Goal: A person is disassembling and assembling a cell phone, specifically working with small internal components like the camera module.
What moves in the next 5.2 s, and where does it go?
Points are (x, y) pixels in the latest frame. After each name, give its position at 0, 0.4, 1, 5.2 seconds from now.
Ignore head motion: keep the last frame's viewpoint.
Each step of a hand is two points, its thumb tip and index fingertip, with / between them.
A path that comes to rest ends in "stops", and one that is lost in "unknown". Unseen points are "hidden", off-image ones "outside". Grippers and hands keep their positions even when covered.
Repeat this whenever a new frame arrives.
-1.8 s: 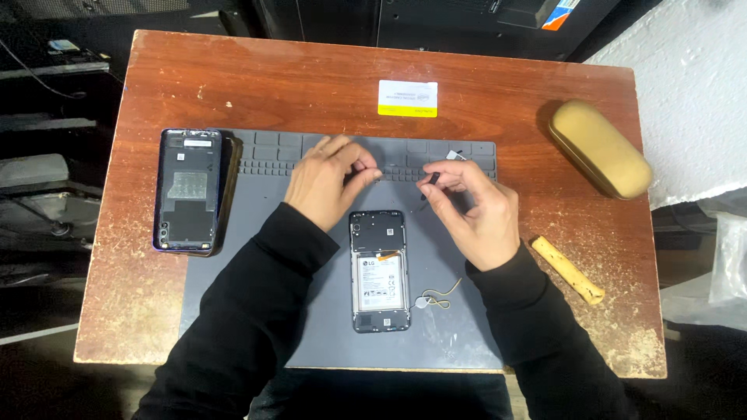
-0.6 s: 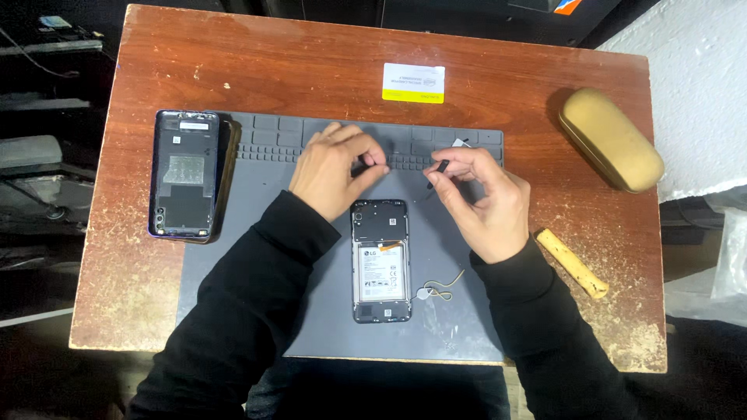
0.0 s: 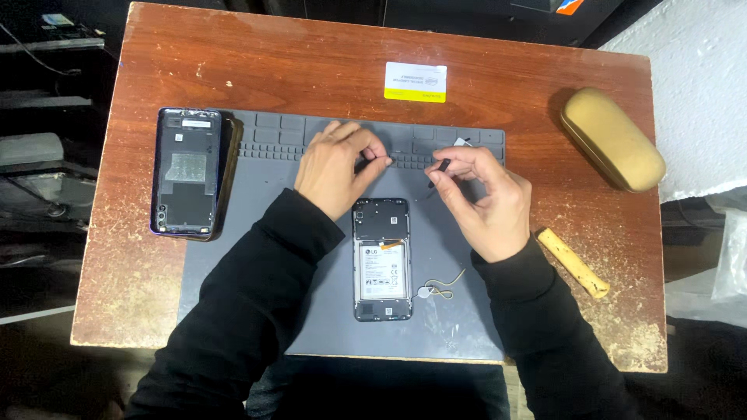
small black precision screwdriver: (439, 173) (439, 174) (422, 196) hidden
left hand: (385, 160)/(378, 159) (388, 163)/(380, 160) (400, 202)/(395, 198) (406, 200)/(405, 198)
right hand: (435, 171)/(437, 158) (434, 174)/(438, 158) (417, 200)/(417, 188) outside

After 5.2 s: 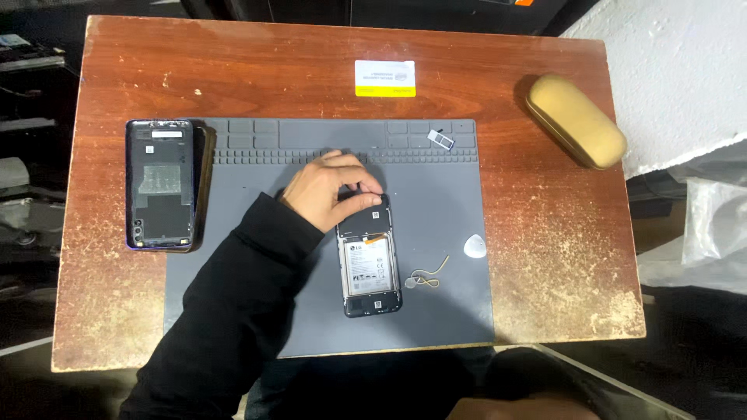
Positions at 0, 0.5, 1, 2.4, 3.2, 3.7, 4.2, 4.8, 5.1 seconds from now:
worn yellow utility knife: hidden (540, 229) (528, 215) (542, 233) stops
right hand: outside (519, 227)/(527, 211) (527, 220)/(539, 214) (473, 372)/(441, 341) (391, 189)/(387, 175) (383, 193)/(380, 187) (384, 192)/(380, 185) (385, 201)/(387, 185) (378, 200)/(368, 189)

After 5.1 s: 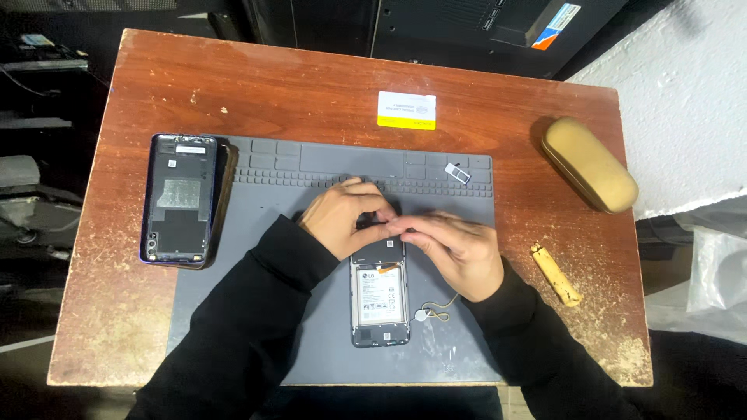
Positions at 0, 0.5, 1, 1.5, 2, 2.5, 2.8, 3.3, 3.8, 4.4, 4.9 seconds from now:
left hand: (396, 230)/(392, 221) (394, 231)/(391, 221) (395, 231)/(395, 220) (400, 243)/(399, 233) (401, 241)/(400, 235) (403, 238)/(397, 234) (403, 240)/(395, 230) stops
right hand: (399, 232)/(390, 221) (411, 230)/(397, 216) (404, 233)/(404, 223) (406, 233)/(398, 218) (414, 228)/(402, 220) (412, 230)/(402, 219) (411, 229)/(400, 215) (416, 226)/(403, 212) (417, 225)/(403, 205) (414, 230)/(403, 217) (421, 225)/(403, 213)

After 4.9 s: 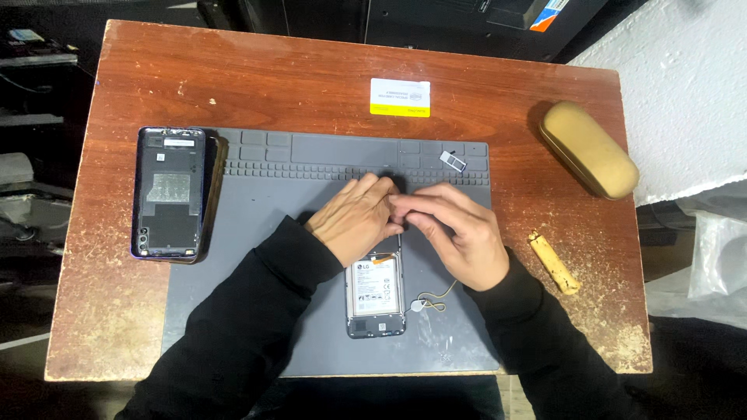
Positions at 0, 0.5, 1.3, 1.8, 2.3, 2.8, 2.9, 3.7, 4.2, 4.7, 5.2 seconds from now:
small black precision screwdriver: hidden (418, 199) (432, 195) (410, 210) (373, 209) (370, 211) (368, 210) (366, 207) hidden hidden hidden
left hand: (401, 231)/(384, 220) (397, 219)/(386, 211) (359, 169)/(352, 171) (361, 205)/(358, 205) (359, 210)/(355, 214) (357, 209)/(352, 215) (358, 210)/(352, 214) (363, 219)/(360, 215) stops
right hand: (412, 214)/(394, 202) (439, 193)/(416, 191) (435, 193)/(430, 177) (410, 213)/(412, 196) (376, 210)/(374, 199) (375, 209)/(374, 198) (374, 210)/(371, 198) (368, 213)/(359, 192) (360, 211)/(345, 197) (364, 212)/(352, 200) (369, 208)/(352, 201)

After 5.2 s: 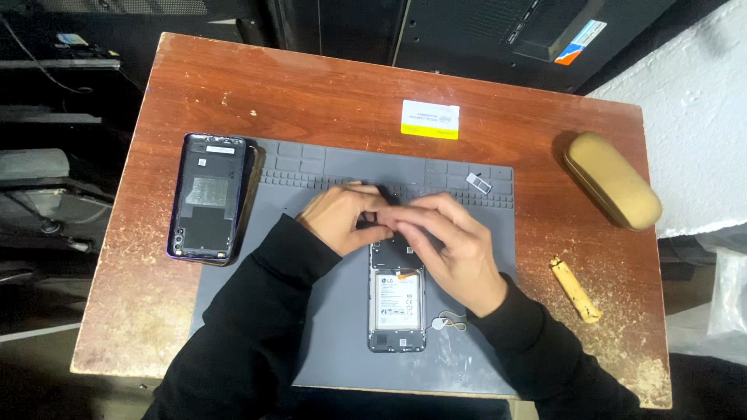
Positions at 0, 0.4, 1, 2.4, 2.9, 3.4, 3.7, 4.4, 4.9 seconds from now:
right hand: (404, 222)/(388, 214) (400, 224)/(390, 201) (401, 225)/(387, 213) (409, 223)/(400, 215) (414, 219)/(404, 215) (410, 221)/(398, 216) (409, 222)/(396, 215) stops

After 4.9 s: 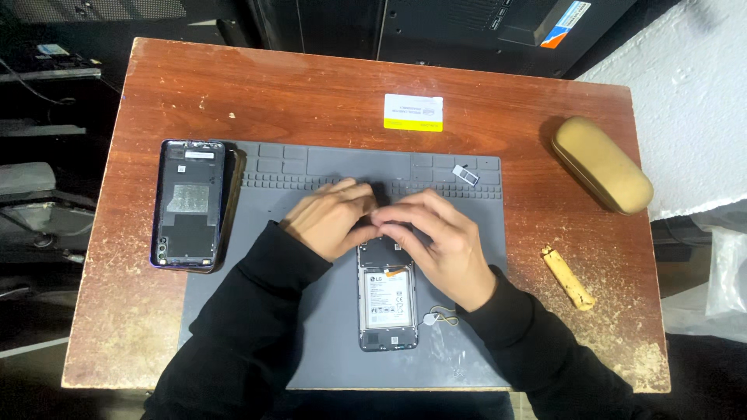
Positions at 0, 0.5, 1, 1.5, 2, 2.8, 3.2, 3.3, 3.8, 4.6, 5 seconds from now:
right hand: (385, 225)/(373, 210) (391, 219)/(376, 206) (391, 218)/(376, 205) (387, 222)/(373, 208) (386, 223)/(375, 207) (391, 221)/(373, 211) (395, 219)/(391, 204) (396, 217)/(392, 203) (397, 219)/(393, 204) (401, 216)/(398, 204) (403, 216)/(401, 202)

